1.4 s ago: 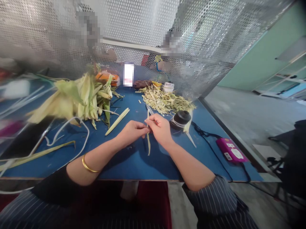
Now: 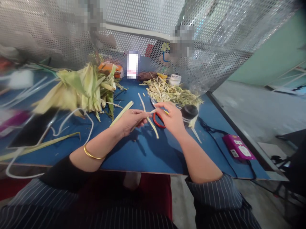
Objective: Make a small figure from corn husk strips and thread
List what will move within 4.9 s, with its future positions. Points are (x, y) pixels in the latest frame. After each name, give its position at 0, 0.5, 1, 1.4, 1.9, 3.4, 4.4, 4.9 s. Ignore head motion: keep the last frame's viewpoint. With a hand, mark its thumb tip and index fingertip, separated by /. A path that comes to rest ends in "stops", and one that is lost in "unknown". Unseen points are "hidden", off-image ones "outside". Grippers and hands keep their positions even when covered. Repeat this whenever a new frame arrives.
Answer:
woven corn husk strips: (149, 115) (144, 104) (148, 109) (146, 108) (147, 113) (152, 119) (148, 115) (146, 112)
left hand: (151, 114)/(152, 117) (147, 106)/(147, 106) (149, 111)/(149, 109) (148, 110)/(150, 107) (151, 114)/(149, 115) (155, 124)/(153, 128) (151, 112)/(150, 120) (147, 108)/(150, 113)
right hand: (158, 109)/(156, 109) (171, 103)/(170, 104) (147, 117)/(149, 122) (153, 112)/(154, 111) (150, 117)/(153, 123) (150, 114)/(151, 117) (153, 112)/(151, 113) (162, 105)/(159, 104)

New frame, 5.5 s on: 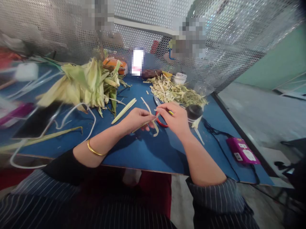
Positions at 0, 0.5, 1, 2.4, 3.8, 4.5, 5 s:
woven corn husk strips: (154, 118) (153, 118) (151, 110) (153, 110) (153, 111) (152, 114) (150, 111)
left hand: (157, 117)/(155, 123) (155, 115)/(154, 123) (152, 110)/(154, 109) (147, 97)/(150, 107) (155, 113)/(154, 114) (155, 115)/(154, 116) (153, 109)/(152, 113)
right hand: (157, 110)/(156, 112) (160, 109)/(158, 109) (152, 113)/(153, 119) (156, 111)/(154, 112) (156, 110)/(156, 112) (161, 108)/(161, 105) (165, 104)/(166, 102)

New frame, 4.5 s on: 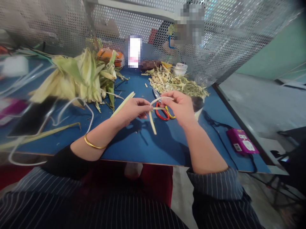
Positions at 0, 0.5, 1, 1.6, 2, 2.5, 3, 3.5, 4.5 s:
woven corn husk strips: (152, 107) (149, 104) (148, 104) (147, 104) (152, 108) (155, 117) (147, 107) (143, 102) (148, 105)
left hand: (155, 109)/(153, 110) (152, 102)/(152, 107) (149, 101)/(149, 103) (150, 102)/(148, 101) (155, 107)/(154, 108) (161, 118)/(159, 123) (151, 101)/(149, 107) (146, 99)/(148, 100) (150, 104)/(152, 102)
right hand: (161, 100)/(161, 97) (166, 96)/(166, 94) (152, 108)/(155, 114) (150, 112)/(155, 120) (157, 100)/(157, 106) (153, 105)/(155, 112) (150, 114)/(146, 114) (145, 114)/(142, 112) (143, 114)/(140, 113)

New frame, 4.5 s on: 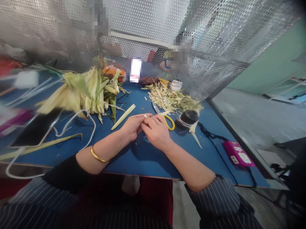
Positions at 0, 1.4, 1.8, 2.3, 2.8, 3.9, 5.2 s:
left hand: (150, 117)/(152, 115) (153, 122)/(153, 117) (149, 112)/(147, 113) (154, 120)/(154, 121) (157, 122)/(157, 125) (155, 119)/(154, 123) (153, 120)/(154, 121)
right hand: (144, 126)/(141, 125) (155, 119)/(154, 120) (153, 119)/(153, 117) (157, 117)/(156, 118) (157, 117)/(157, 120) (159, 113)/(157, 114) (156, 116)/(155, 116)

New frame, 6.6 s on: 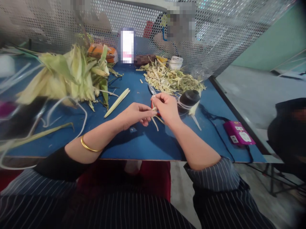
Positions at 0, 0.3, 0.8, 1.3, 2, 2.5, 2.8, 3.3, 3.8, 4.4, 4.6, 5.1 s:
woven corn husk strips: (154, 112) (153, 113) (144, 101) (140, 100) (138, 100) (139, 99) (141, 99) (146, 105) (148, 107) (149, 110) (150, 112) (151, 113)
left hand: (157, 114)/(153, 119) (157, 115)/(152, 120) (147, 101)/(146, 105) (146, 100)/(145, 103) (143, 96)/(140, 100) (143, 92)/(141, 100) (145, 98)/(143, 100) (149, 100)/(146, 106) (153, 107)/(146, 112) (154, 115)/(149, 119) (155, 117)/(150, 120) (154, 113)/(151, 119)
right hand: (153, 98)/(152, 103) (153, 97)/(153, 101) (149, 101)/(151, 107) (147, 105)/(144, 103) (138, 118)/(135, 121) (145, 103)/(147, 105) (147, 104)/(149, 109) (151, 96)/(151, 102) (152, 98)/(153, 103) (147, 102)/(150, 107) stops

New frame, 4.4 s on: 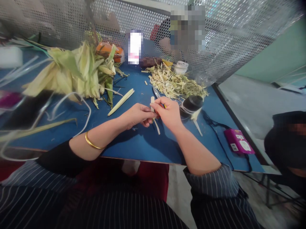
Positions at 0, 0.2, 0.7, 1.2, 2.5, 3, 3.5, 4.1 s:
woven corn husk strips: (153, 111) (154, 113) (155, 115) (152, 108) (148, 99) (146, 99) (147, 99) (148, 102)
left hand: (158, 117)/(153, 120) (158, 119)/(153, 121) (158, 115)/(155, 120) (155, 103)/(152, 110) (151, 101)/(151, 96) (148, 100)/(148, 95) (151, 101)/(151, 100) (150, 98)/(150, 106)
right hand: (152, 104)/(154, 108) (153, 103)/(156, 109) (153, 103)/(156, 108) (158, 96)/(158, 101) (148, 107)/(150, 113) (148, 108)/(150, 114) (152, 104)/(152, 108) (159, 96)/(155, 101)

